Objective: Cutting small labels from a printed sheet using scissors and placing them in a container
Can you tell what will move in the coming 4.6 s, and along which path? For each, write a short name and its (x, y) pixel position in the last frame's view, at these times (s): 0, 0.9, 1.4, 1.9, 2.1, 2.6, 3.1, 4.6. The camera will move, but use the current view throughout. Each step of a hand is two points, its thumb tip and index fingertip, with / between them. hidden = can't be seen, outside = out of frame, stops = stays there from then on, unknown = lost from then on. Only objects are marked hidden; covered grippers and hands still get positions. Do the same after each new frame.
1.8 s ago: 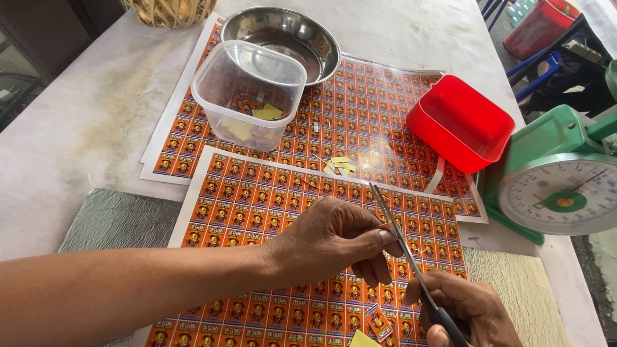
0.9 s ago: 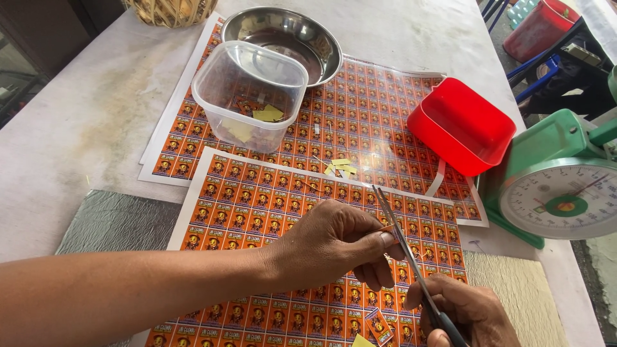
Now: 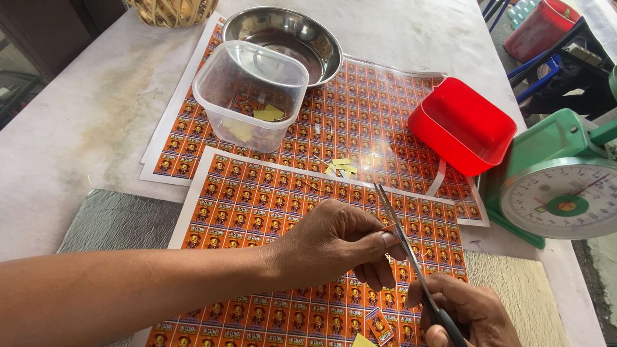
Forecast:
black-handled scissors: (425, 289) (425, 288) (424, 288) (435, 282) (434, 281) (438, 278) (433, 284) (427, 290)
small orange label: (389, 231) (388, 230) (387, 231) (394, 234) (383, 224) (385, 224) (382, 217) (387, 225)
left hand: (394, 239)/(406, 259) (393, 238)/(404, 262) (392, 240)/(402, 262) (397, 241)/(410, 233) (389, 236)/(393, 243) (392, 237)/(398, 225) (395, 228)/(395, 243) (397, 238)/(406, 254)
right hand: (425, 324)/(406, 300) (422, 319)/(408, 303) (417, 315)/(410, 306) (435, 317)/(417, 294) (431, 315)/(411, 299) (440, 317)/(415, 291) (432, 315)/(409, 296) (426, 322)/(404, 303)

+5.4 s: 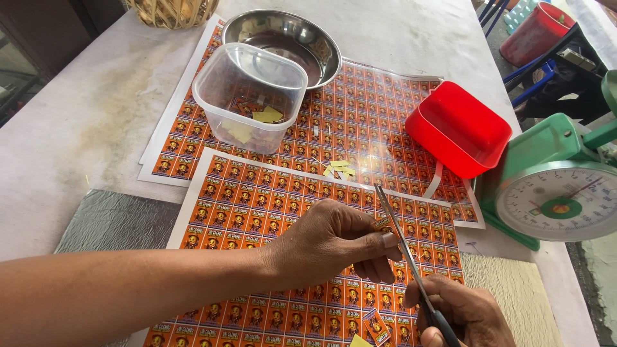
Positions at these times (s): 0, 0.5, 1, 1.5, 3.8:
black-handled scissors: (423, 290) (423, 293) (422, 292) (423, 292) (442, 285)
left hand: (395, 240)/(401, 258) (395, 242)/(401, 262) (395, 242)/(400, 263) (394, 242)/(397, 265) (270, 61)/(262, 81)
right hand: (422, 319)/(404, 303) (419, 324)/(404, 304) (420, 321)/(405, 308) (419, 319)/(408, 305) (461, 324)/(411, 295)

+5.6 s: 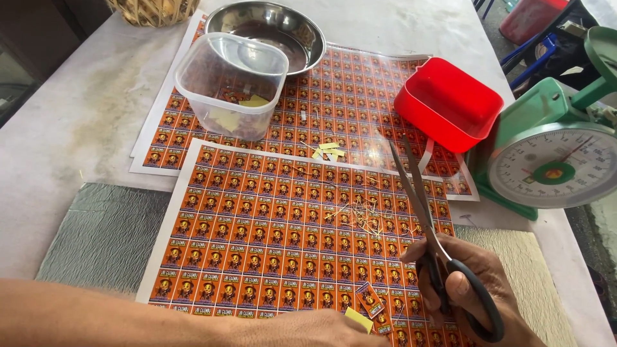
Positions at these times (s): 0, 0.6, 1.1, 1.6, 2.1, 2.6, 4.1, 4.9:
black-handled scissors: (433, 243) (436, 243) (436, 243) (444, 249) (430, 253) (413, 251) (411, 259) (414, 262)
small orange label: hidden hidden hidden (391, 272) (375, 214) (368, 202) stops
bunch of cut yellow-backed labels: hidden (361, 312) (355, 318) (350, 289) stops
left hand: outside (393, 265)/(408, 271) (384, 265)/(386, 271) (388, 267)/(388, 266) (373, 216)/(372, 221) (368, 200)/(373, 215) (375, 207)/(378, 222) (375, 208)/(379, 225)
right hand: (452, 274)/(405, 259) (459, 276)/(410, 254) (457, 276)/(407, 257) (409, 298)/(417, 253) (428, 281)/(402, 262) (413, 281)/(392, 261) (404, 285)/(389, 269) (409, 291)/(397, 272)

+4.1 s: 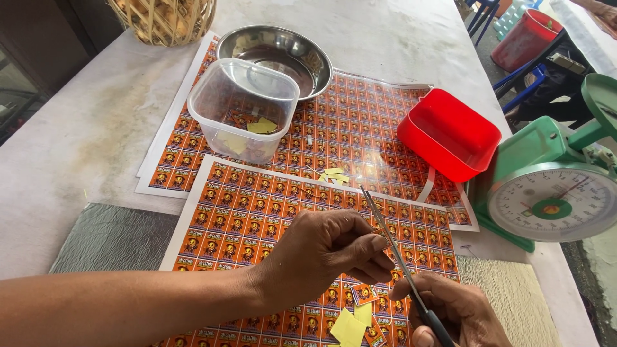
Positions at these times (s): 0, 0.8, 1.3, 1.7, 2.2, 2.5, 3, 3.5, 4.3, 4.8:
small orange label: (380, 234) (380, 236) (381, 236) (381, 236) (381, 235) (375, 241) (371, 231) (366, 222) (374, 227) (376, 228)
left hand: (383, 242)/(385, 256) (383, 242)/(386, 259) (383, 243)/(386, 260) (384, 244)/(388, 261) (382, 241)/(388, 252) (380, 248)/(388, 246) (375, 239)/(384, 241) (377, 236)/(378, 216) (379, 235)/(382, 249) (381, 238)/(388, 250)

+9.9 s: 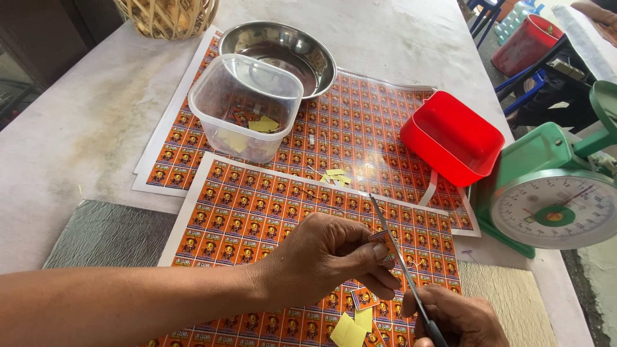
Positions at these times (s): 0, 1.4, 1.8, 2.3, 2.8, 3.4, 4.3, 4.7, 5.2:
small orange label: (383, 243) (379, 242) (375, 232) (379, 240) (382, 239) (380, 240) stops
left hand: (388, 252)/(392, 270) (384, 251)/(397, 242) (380, 239)/(392, 219) (387, 245)/(377, 261) (388, 249)/(391, 258) (387, 249)/(390, 261) (388, 252)/(389, 265) stops
right hand: (407, 329)/(402, 314) (414, 317)/(403, 306) (419, 319)/(404, 306) (418, 333)/(399, 313) (406, 324)/(398, 311) (409, 328)/(397, 310) (411, 325)/(400, 306) (411, 331)/(399, 320) (411, 336)/(399, 321)

